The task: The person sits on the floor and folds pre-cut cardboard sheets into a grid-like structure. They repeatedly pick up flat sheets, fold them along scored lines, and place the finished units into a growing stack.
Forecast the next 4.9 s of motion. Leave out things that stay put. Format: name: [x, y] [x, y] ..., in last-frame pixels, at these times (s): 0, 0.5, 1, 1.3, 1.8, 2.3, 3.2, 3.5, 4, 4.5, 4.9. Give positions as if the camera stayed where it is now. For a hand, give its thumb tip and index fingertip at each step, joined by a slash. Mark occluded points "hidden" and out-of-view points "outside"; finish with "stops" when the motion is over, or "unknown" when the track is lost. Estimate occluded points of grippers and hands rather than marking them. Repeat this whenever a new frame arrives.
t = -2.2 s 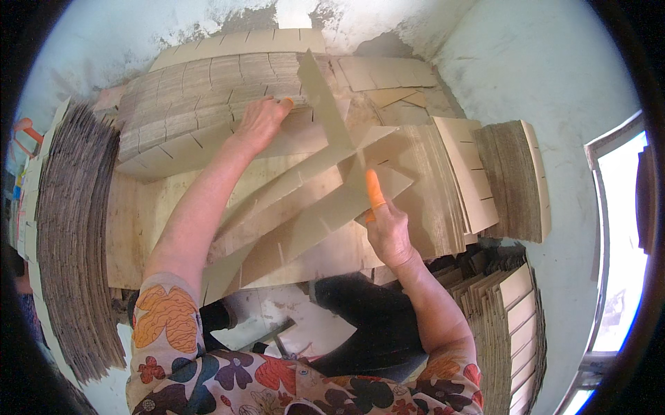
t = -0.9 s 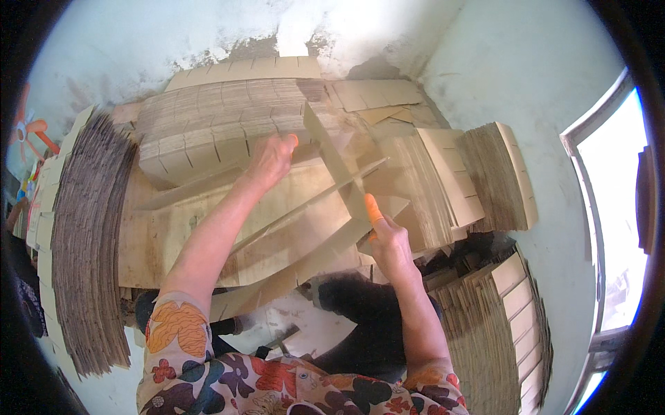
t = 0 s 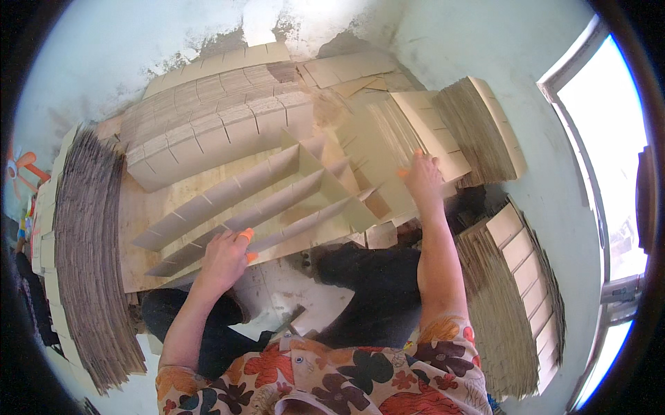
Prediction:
cardboard divider grid: [272, 202] [270, 207] [265, 209] [264, 210] [263, 209] [252, 211] [252, 215] [262, 210] [259, 209] [250, 212] [260, 210]
long slotted cardboard strip: [223, 195] [223, 195] [223, 195] [223, 195] [223, 195] [223, 195] [205, 207] [210, 201] [207, 197] [216, 194] [216, 194]
short slotted cardboard strip: hidden [371, 151] [392, 125] [380, 136] [404, 97] [302, 167] [300, 182] [293, 186] [290, 185] [291, 190] [302, 204]
left hand: [252, 251]/[250, 235] [248, 242]/[249, 236] [257, 247]/[252, 234] [256, 247]/[252, 236] [256, 247]/[251, 240] [258, 245]/[253, 244] [246, 181]/[239, 171] [241, 171]/[239, 171] [241, 173]/[238, 171] [284, 234]/[284, 227] [283, 233]/[276, 231]
right hand: [407, 168]/[418, 157] [393, 175]/[405, 164] [419, 150]/[420, 147] [415, 156]/[412, 153] [423, 142]/[425, 142] [349, 185]/[351, 160] [338, 198]/[334, 178] [328, 201]/[323, 188] [314, 194]/[312, 179] [319, 192]/[320, 190] [331, 194]/[331, 190]

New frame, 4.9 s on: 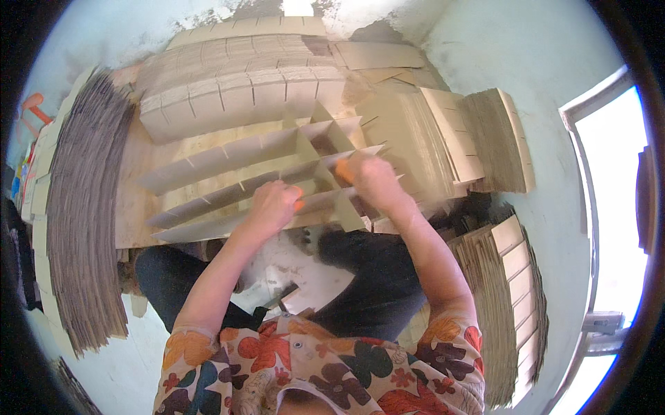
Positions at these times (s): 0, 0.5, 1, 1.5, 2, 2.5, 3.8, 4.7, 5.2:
cardboard divider grid: [279, 176] [291, 175] [260, 182] [257, 185] [258, 180] [261, 178] [284, 176] [255, 183] [241, 186]
short slotted cardboard strip: hidden [395, 136] [307, 140] [292, 152] [286, 164] [281, 164] [285, 176] hidden hidden
short slotted cardboard strip: hidden hidden hidden hidden hidden hidden [393, 138] [312, 119] [258, 162]
left hand: [299, 203]/[291, 200] [270, 209]/[260, 190] [269, 217]/[265, 207] [270, 214]/[268, 213] [269, 213]/[271, 211] [271, 210]/[271, 206] [261, 219]/[255, 200] [248, 219]/[246, 213] [250, 217]/[247, 217]
right hand: [354, 172]/[354, 167] [417, 162]/[427, 153] [357, 173]/[359, 137] [335, 188]/[336, 152] [319, 202]/[321, 191] [321, 197]/[322, 195] [412, 171]/[427, 156] [347, 174]/[365, 137] [297, 196]/[297, 159]

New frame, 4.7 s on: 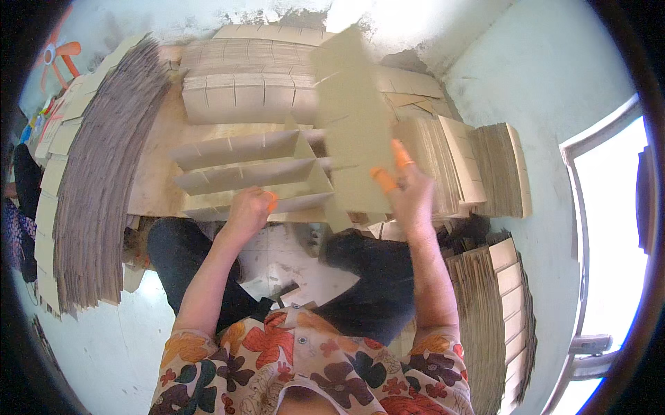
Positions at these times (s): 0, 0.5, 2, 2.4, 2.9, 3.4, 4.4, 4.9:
cardboard divider grid: [286, 173] [273, 174] [305, 169] [309, 169] [303, 170] [268, 172] [289, 169] [293, 170]
short slotted cardboard strip: [355, 122] [302, 150] [283, 172] hidden hidden hidden hidden hidden
short slotted cardboard strip: hidden hidden [407, 144] [413, 159] [427, 140] [293, 138] [247, 161] [247, 182]
left hand: [273, 205]/[273, 199] [276, 203]/[274, 203] [274, 204]/[273, 186] [261, 206]/[260, 186] [250, 209]/[245, 189] [241, 209]/[240, 204] [238, 199]/[240, 197] [239, 200]/[239, 196]
right hand: [377, 172]/[395, 144] [331, 185]/[337, 154] [410, 171]/[416, 157] [428, 187]/[439, 183] [454, 173]/[456, 170] [330, 190]/[352, 146] [271, 202]/[266, 169] [267, 222]/[269, 183]

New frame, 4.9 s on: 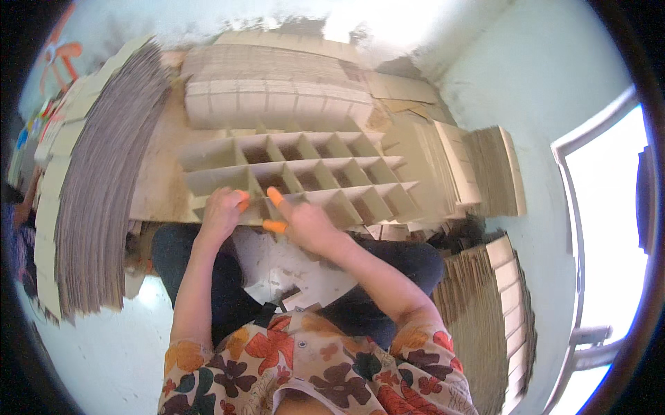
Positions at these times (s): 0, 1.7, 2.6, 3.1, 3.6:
cardboard divider grid: [296, 174] [294, 172] [285, 174] stops
short slotted cardboard strip: hidden [225, 157] [214, 171] [212, 173] [212, 167]
left hand: [244, 204]/[243, 201] [210, 213]/[208, 205] [211, 208]/[210, 206] [209, 205]/[211, 200] [212, 205]/[212, 197]
right hand: [272, 225]/[275, 188] [259, 205]/[263, 160] [241, 205]/[238, 165] [232, 200]/[225, 164] [234, 213]/[232, 179]

